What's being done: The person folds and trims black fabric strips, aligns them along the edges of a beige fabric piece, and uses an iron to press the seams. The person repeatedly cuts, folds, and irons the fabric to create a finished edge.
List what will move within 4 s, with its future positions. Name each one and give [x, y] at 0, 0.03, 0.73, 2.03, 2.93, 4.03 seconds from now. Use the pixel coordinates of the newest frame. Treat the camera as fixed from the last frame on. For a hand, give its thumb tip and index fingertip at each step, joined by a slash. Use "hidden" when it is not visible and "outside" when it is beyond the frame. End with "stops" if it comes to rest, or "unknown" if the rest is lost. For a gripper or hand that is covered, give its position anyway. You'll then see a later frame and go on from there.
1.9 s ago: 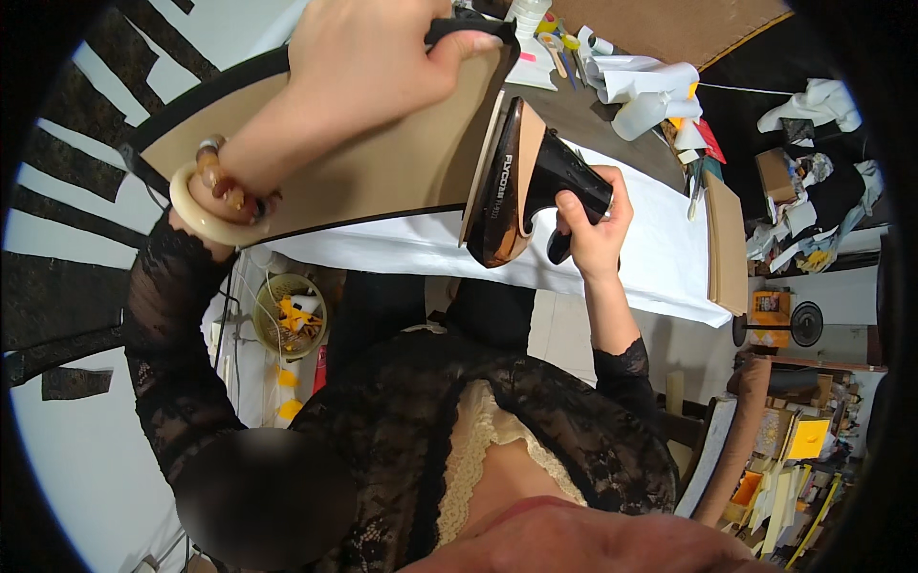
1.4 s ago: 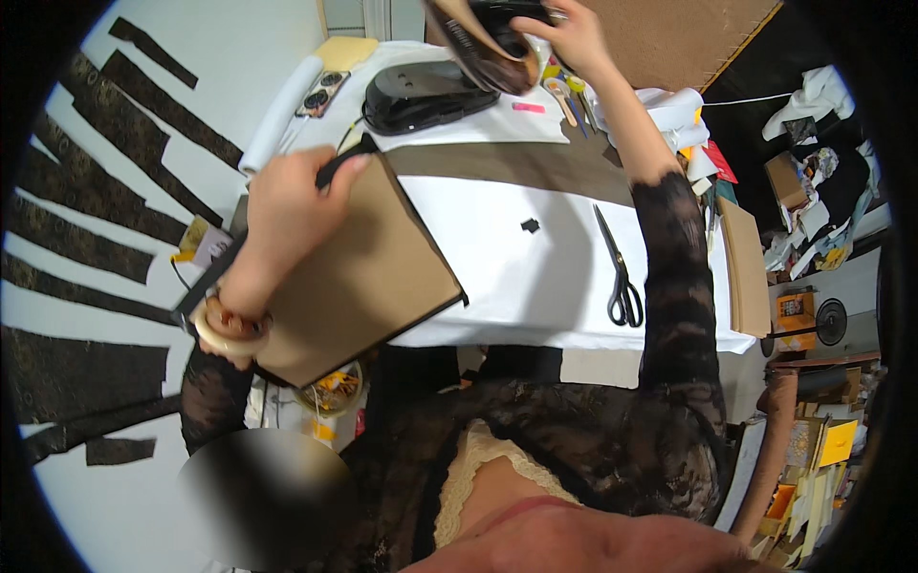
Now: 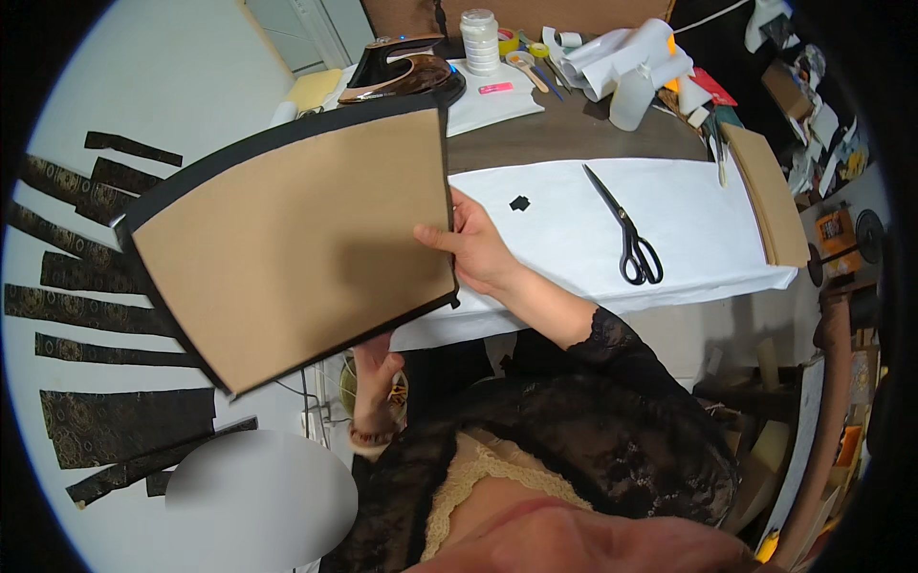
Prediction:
beige fabric panel with black trim: [294, 241] [291, 251] [303, 340] [356, 348] [356, 356] [355, 355]
black tailor scissors: [627, 229] [627, 229] [628, 226] [542, 241] [544, 247] [556, 262]
left hand: [400, 343]/[387, 318] [395, 334]/[381, 306] [375, 326]/[370, 319] [332, 366]/[324, 340] [305, 370]/[310, 348] [313, 374]/[328, 345]
right hand: [417, 227]/[411, 190] [419, 230]/[412, 193] [639, 264]/[647, 245] [568, 321]/[572, 274] [572, 321]/[573, 276] [596, 335]/[586, 291]

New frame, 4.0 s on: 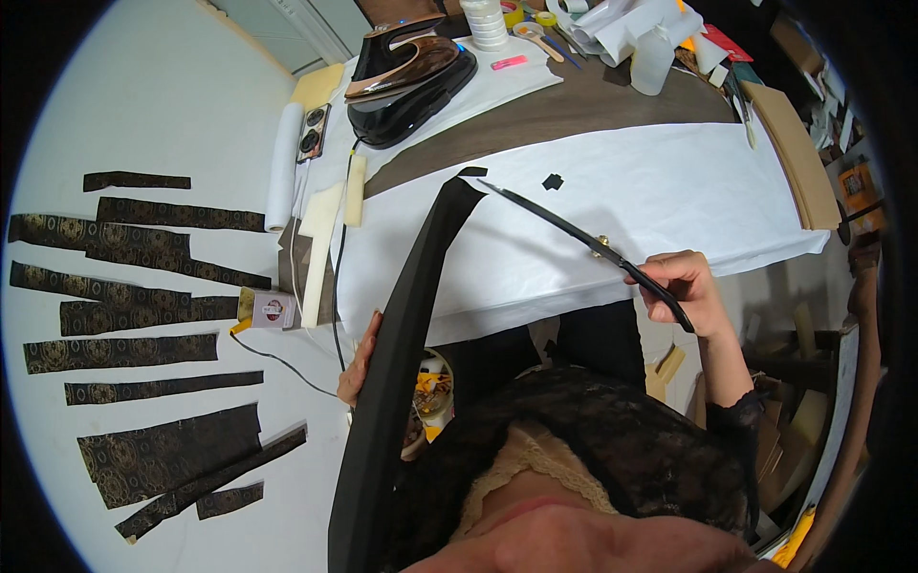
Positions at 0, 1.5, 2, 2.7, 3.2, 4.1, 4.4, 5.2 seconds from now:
beige fabric panel with black trim: [396, 361] [398, 364] [399, 368] [318, 356] [316, 358] [320, 360] [315, 357] [447, 270]
black tailor scissors: [600, 248] [589, 235] [585, 229] [529, 224] [518, 224] [512, 226] [522, 219] [642, 240]
left hand: [354, 385]/[366, 354] [357, 383]/[347, 359] [350, 394]/[348, 365] [387, 367]/[372, 344] [404, 353]/[377, 344] [404, 359]/[375, 350] [408, 360]/[377, 350] [480, 315]/[475, 300]
right hand: [646, 323]/[632, 277] [623, 309]/[622, 260] [622, 300]/[620, 254] [534, 295]/[548, 252] [532, 297]/[539, 254] [528, 297]/[531, 256] [534, 291]/[538, 256] [657, 295]/[672, 265]

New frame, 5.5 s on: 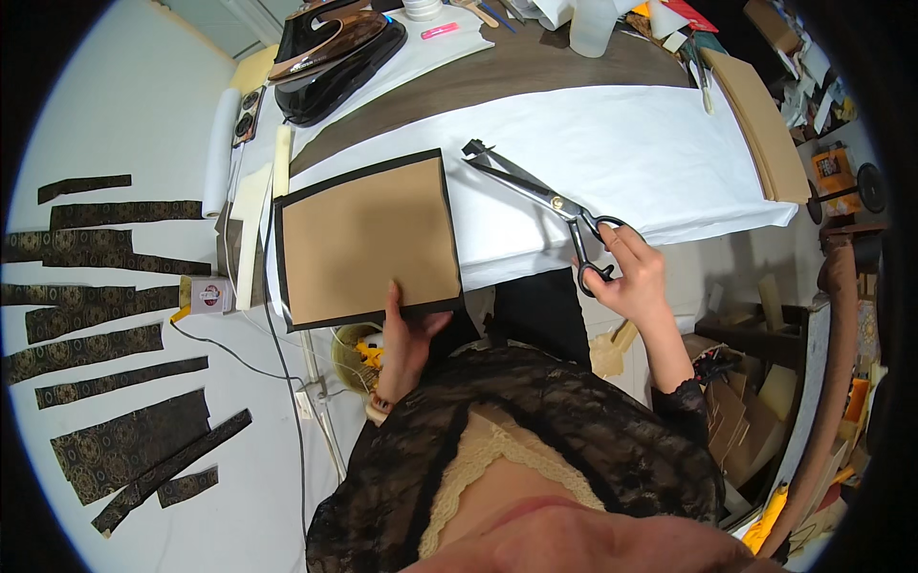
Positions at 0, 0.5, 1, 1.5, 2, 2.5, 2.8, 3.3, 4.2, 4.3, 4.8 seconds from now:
beige fabric panel with black trim: [367, 241] [369, 241] [369, 241] [369, 241] [369, 241] [369, 241] [371, 238] [332, 222] [280, 259] [288, 249] [307, 298]
black tailor scissors: [556, 202] [546, 218] [585, 207] [580, 204] [586, 207] [561, 204] [541, 194] [520, 174] [521, 155] [509, 152] [486, 112]
left hand: [407, 286]/[422, 283] [461, 178]/[457, 167] [478, 137]/[471, 137] [391, 178]/[395, 165] [465, 146]/[470, 148] [354, 205]/[381, 208] [360, 305]/[393, 312] [369, 273]/[365, 251] [322, 296]/[303, 270] [336, 292]/[316, 267] [195, 264]/[192, 271]
right hand: [591, 262]/[603, 226] [587, 275]/[596, 235] [605, 268]/[618, 237] [577, 261]/[591, 241] [579, 269]/[594, 251] [559, 264]/[570, 247] [541, 256]/[543, 247] [491, 251]/[519, 230] [457, 234]/[495, 211] [438, 226]/[470, 210] [426, 172]/[454, 179]

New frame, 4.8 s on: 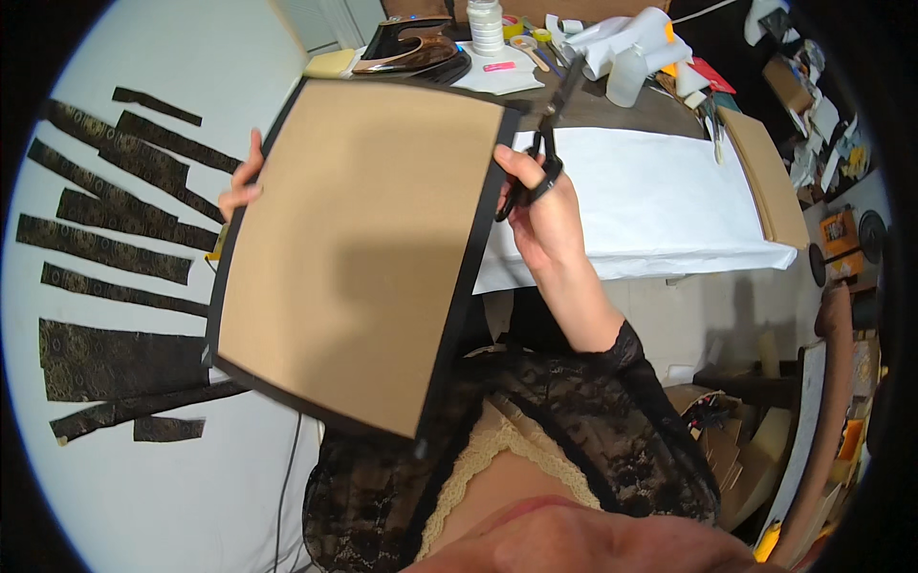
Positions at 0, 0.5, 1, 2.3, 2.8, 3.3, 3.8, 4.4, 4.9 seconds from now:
beige fabric panel with black trim: [361, 251] [267, 289] [290, 323] [295, 321] [288, 315] [284, 314] [286, 312] [314, 347] [322, 359]
black tailor scissors: [549, 117] [517, 198] [513, 234] [515, 240] [520, 244] [508, 242] [507, 243] [543, 244] [550, 250]
left hand: [266, 192]/[259, 199] [234, 288]/[244, 296] [236, 316]/[242, 317] [246, 304]/[247, 306] [240, 305]/[249, 309] [234, 331]/[257, 311] [239, 330]/[258, 312] [244, 305]/[251, 306] [224, 319]/[239, 320]
right hand: [500, 152]/[517, 165] [522, 260]/[534, 238] [513, 297]/[526, 254] [531, 301]/[520, 274] [520, 311]/[534, 260] [513, 309]/[524, 263] [512, 307]/[521, 266] [556, 315]/[559, 262] [569, 312]/[572, 263]

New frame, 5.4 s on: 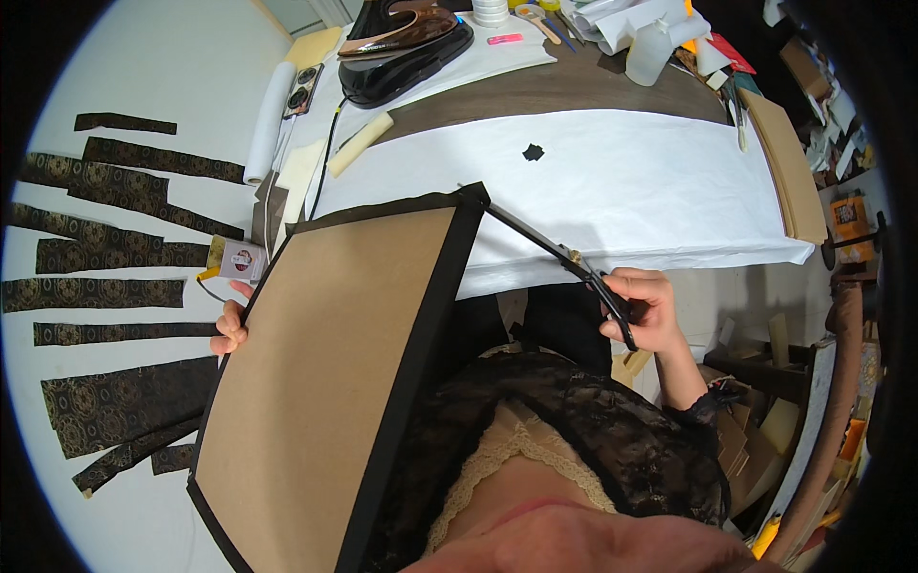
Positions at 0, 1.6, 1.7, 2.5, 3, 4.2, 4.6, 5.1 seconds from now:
beige fabric panel with black trim: [333, 372] [345, 370] [346, 369] [336, 371] [309, 371] [322, 348] [323, 295] [296, 227]
black tailor scissors: [572, 261] [565, 251] [566, 251] [580, 224] [547, 199] [651, 179] [660, 193] [660, 193]
left hand: [226, 345]/[240, 345] [240, 333]/[249, 339] [241, 333]/[249, 339] [242, 337]/[249, 333] [245, 346]/[251, 339] [262, 288]/[270, 288] [283, 189]/[295, 182] [318, 313]/[307, 253]
right hand: [599, 331]/[596, 280] [588, 329]/[591, 281] [588, 327]/[592, 280] [600, 279]/[604, 249] [563, 199]/[559, 192] [648, 184]/[648, 169] [452, 198]/[438, 183] [399, 198]/[395, 163]

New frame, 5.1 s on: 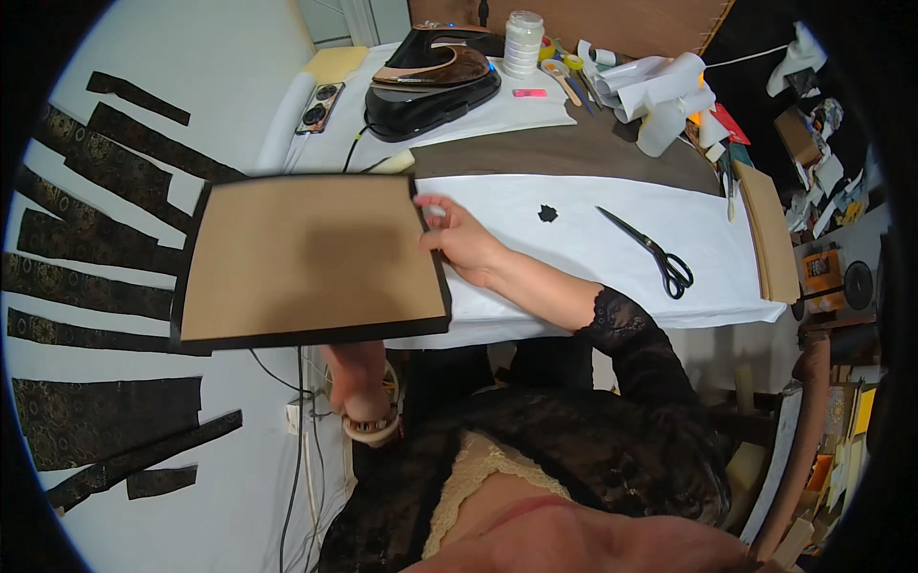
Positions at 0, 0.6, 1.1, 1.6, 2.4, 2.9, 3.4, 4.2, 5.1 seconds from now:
beige fabric panel with black trim: [313, 261] [303, 193] [299, 167] [328, 196] [358, 240] [330, 275] [333, 290] [428, 297] [418, 309]
black and copper iron: [430, 62] [430, 63] [516, 86] [564, 251] [552, 235] [550, 243] [548, 239] [581, 256] [547, 248]
left hand: [338, 357]/[329, 292] [353, 256]/[334, 230] [347, 233]/[331, 196] [436, 287]/[430, 248] [428, 338]/[418, 294] [447, 367]/[446, 354] [452, 363]/[452, 346] [481, 352]/[484, 337] [482, 361]/[482, 345]
right hand: [417, 244]/[413, 206] [433, 52]/[419, 26] [568, 31]/[562, 63] [614, 192]/[597, 214] [599, 178]/[585, 202] [599, 177]/[594, 210] [588, 171]/[589, 189] [563, 213]/[570, 195] [524, 213]/[530, 189]

